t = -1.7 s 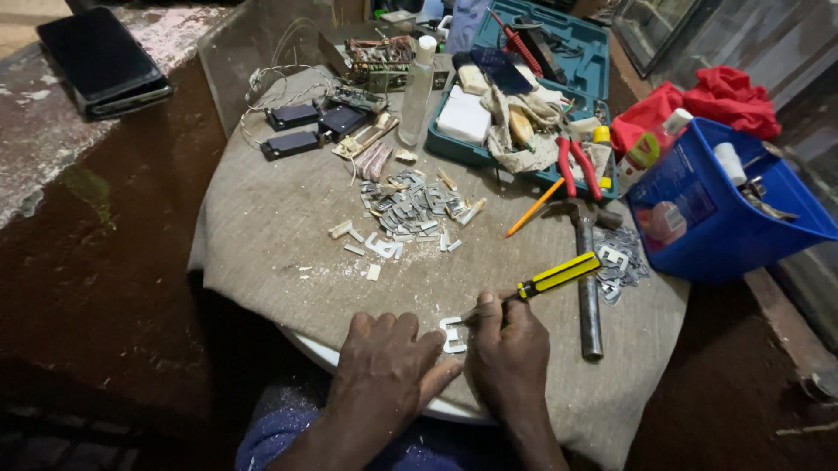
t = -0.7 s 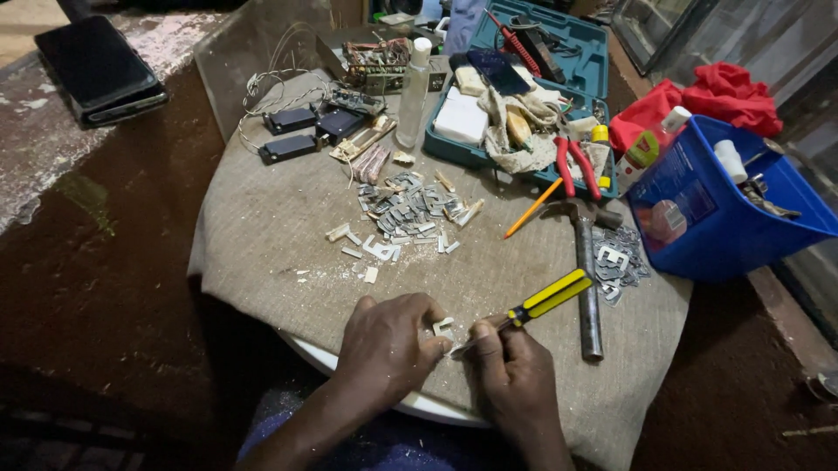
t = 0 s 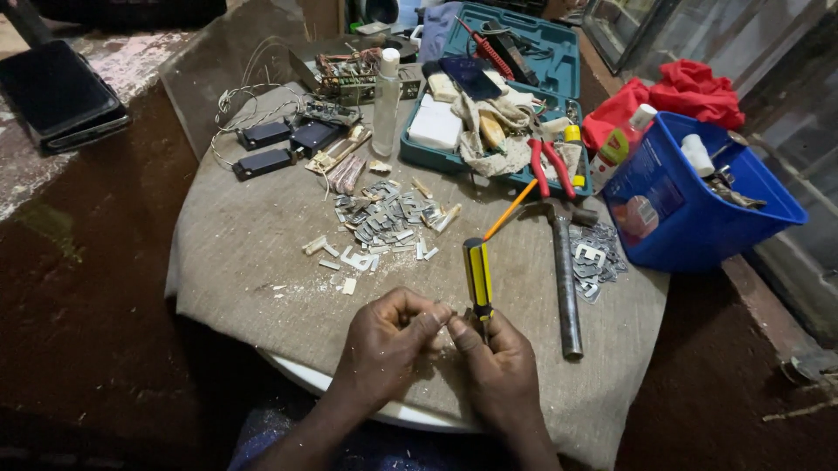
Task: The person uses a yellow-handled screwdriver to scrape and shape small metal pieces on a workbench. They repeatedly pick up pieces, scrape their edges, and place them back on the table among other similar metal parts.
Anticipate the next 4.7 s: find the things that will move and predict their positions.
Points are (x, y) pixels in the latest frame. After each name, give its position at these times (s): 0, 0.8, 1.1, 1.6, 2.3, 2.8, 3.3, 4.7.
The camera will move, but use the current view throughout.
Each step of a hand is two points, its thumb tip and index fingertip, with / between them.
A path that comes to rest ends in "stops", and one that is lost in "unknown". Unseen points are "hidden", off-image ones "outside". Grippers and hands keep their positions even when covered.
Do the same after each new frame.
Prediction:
yellow-handled screwdriver: (481, 296) (583, 265) (629, 232) (614, 244) (549, 264) (559, 263) (560, 284) (510, 300)
E-shaped metal plate: (445, 322) (542, 288) (587, 252) stops
E-shaped metal plate: hidden hidden hidden hidden (364, 247) (426, 338) (418, 331) (430, 340)
left hand: (445, 314)/(440, 324) (451, 334)/(448, 345) (459, 340)/(455, 349) (369, 243)/(377, 239) (395, 237)/(402, 241) (402, 329)/(421, 313) (414, 350)/(425, 312) (418, 347)/(436, 328)
right hand: (452, 324)/(450, 332) (552, 294)/(546, 290) (597, 253)/(596, 268) (587, 271)/(581, 288) (523, 274)/(515, 275) (540, 283)/(520, 285) (525, 297)/(501, 300) (461, 321)/(461, 322)

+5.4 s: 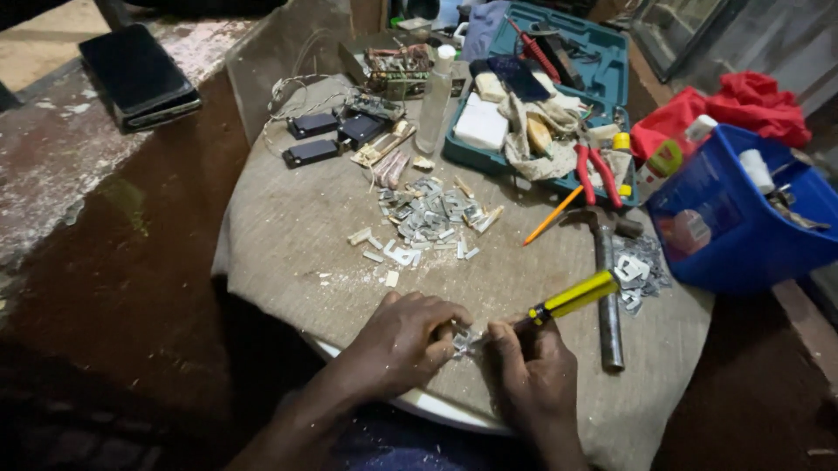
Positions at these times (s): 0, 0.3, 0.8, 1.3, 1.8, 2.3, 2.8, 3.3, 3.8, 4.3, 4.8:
yellow-handled screwdriver: (550, 310) (543, 308) (540, 308) (544, 308) (538, 306) (586, 313) (554, 308) (545, 311) (535, 311) (541, 309) (540, 305)
E-shaped metal plate: (463, 341) (466, 341) (465, 341) (465, 335) (463, 338) (458, 328) stops
left hand: (450, 348)/(469, 329) (453, 350)/(469, 328) (452, 345)/(469, 325) (450, 345)/(468, 322) (451, 346)/(466, 325) (454, 321)/(451, 322) (447, 333)/(456, 319) stops
right hand: (499, 326)/(502, 326) (494, 328)/(496, 332) (490, 329)/(491, 330) (493, 326)/(494, 325) (486, 326)/(488, 326) (528, 320)/(525, 325) (497, 324)/(496, 323) (492, 328)/(493, 324) (485, 326)/(483, 326) (491, 323)/(489, 324) (491, 319)/(490, 321)

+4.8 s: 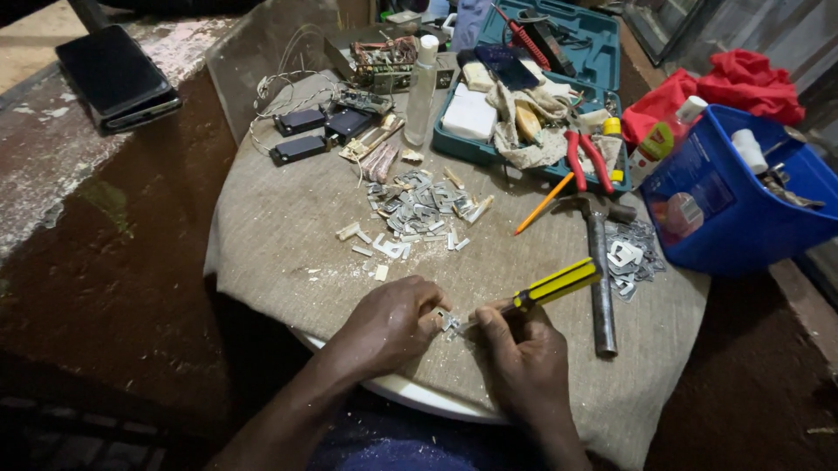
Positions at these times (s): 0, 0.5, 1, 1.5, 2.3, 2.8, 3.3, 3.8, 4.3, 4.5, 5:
yellow-handled screwdriver: (534, 296) (527, 296) (530, 297) (532, 297) (555, 297) (541, 298) (544, 300) (540, 316) (538, 323) stops
right hand: (485, 311)/(484, 313) (478, 319)/(476, 321) (482, 318)/(478, 318) (485, 313)/(482, 313) (505, 304)/(502, 303) (489, 308)/(489, 309) (485, 308)/(489, 309) (481, 314)/(478, 321) (482, 315)/(486, 328) (475, 318)/(482, 325) (475, 317)/(485, 331)

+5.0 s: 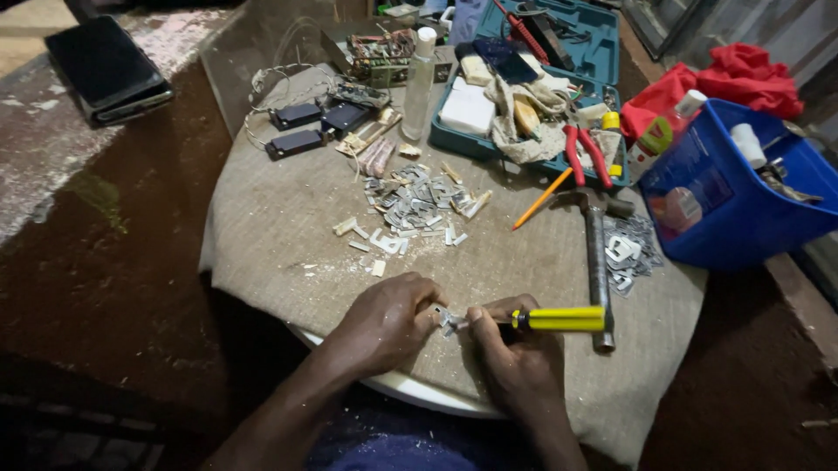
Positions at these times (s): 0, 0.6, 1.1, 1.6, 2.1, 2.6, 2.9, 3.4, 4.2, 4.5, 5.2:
yellow-handled screwdriver: (534, 319) (541, 312) (577, 320) (552, 322) (533, 326) (537, 318) (534, 320) (527, 318) (586, 322) (599, 321) (527, 306)
E-shaped metal plate: (446, 319) (447, 320) (449, 320) (450, 321) (449, 321) (451, 329) (448, 328) (449, 330) (453, 330) (446, 311) (462, 309)
left hand: (439, 313)/(441, 315) (441, 314)/(444, 315) (436, 327)/(454, 302) (440, 330)/(452, 318) (440, 330)/(455, 316) (442, 336)/(453, 325) (439, 338)/(455, 325) (433, 336)/(456, 322) (438, 334)/(456, 309) (442, 307)/(456, 298) (458, 303)/(450, 319)
right hand: (476, 313)/(486, 327) (486, 307)/(485, 323) (515, 304)/(518, 314) (494, 313)/(497, 319) (475, 321)/(474, 322) (482, 316)/(477, 319) (479, 319)/(476, 323) (475, 321)/(466, 322) (524, 305)/(524, 307) (541, 302)/(539, 305) (478, 316)/(466, 314)

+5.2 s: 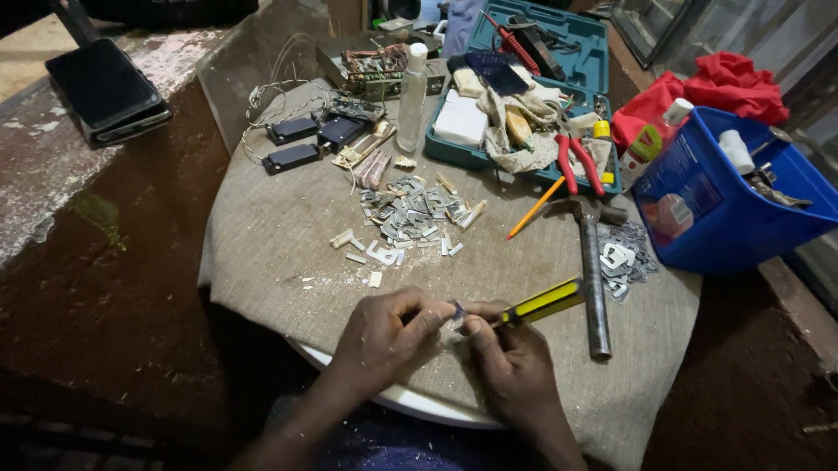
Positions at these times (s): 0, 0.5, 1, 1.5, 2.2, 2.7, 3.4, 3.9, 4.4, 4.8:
yellow-handled screwdriver: (520, 313) (526, 310) (547, 301) (534, 310) (533, 306) (539, 312) (533, 314) (519, 317) (534, 314) (558, 303)
E-shaped metal plate: (456, 317) (455, 321) (446, 328) (442, 324) (441, 326) (444, 326) (443, 327) (446, 325) stops
left hand: (450, 311)/(443, 327) (450, 302)/(455, 317) (436, 312)/(441, 318) (433, 310)/(429, 325) (429, 309)/(427, 323) (433, 310)/(428, 323) (430, 309)/(426, 321) (434, 309)/(426, 318) (433, 310)/(427, 316) (440, 305)/(444, 309)
right hand: (471, 323)/(460, 321) (470, 323)/(459, 316) (492, 320)/(486, 307) (472, 325)/(470, 316) (472, 321)/(471, 315) (479, 324)/(475, 320) (472, 321)/(469, 318) (472, 325)/(465, 321) (474, 322)/(470, 317) (489, 317)/(493, 310)

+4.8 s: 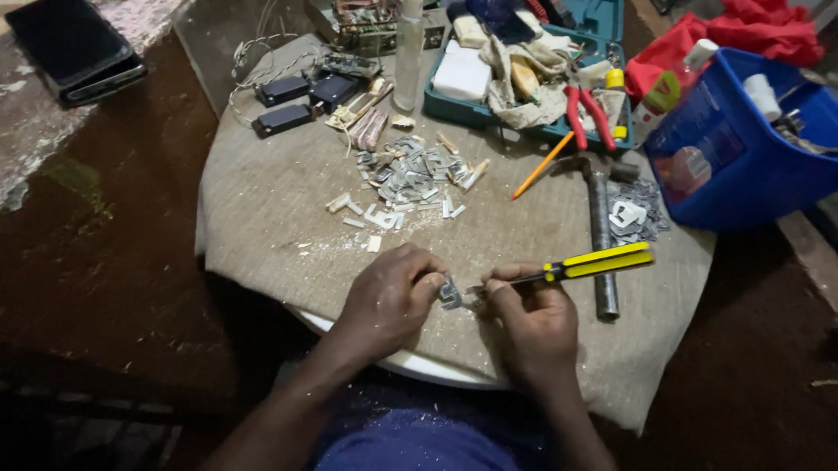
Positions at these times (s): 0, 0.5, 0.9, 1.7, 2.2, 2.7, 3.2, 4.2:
yellow-handled screwdriver: (563, 271) (547, 286) (539, 290) (548, 278) (556, 284) (543, 288) stops
right hand: (491, 287)/(495, 280) (478, 292)/(484, 282) (474, 292)/(483, 281) (480, 286)/(479, 280) (479, 293)/(482, 281) (479, 300)/(481, 288) stops

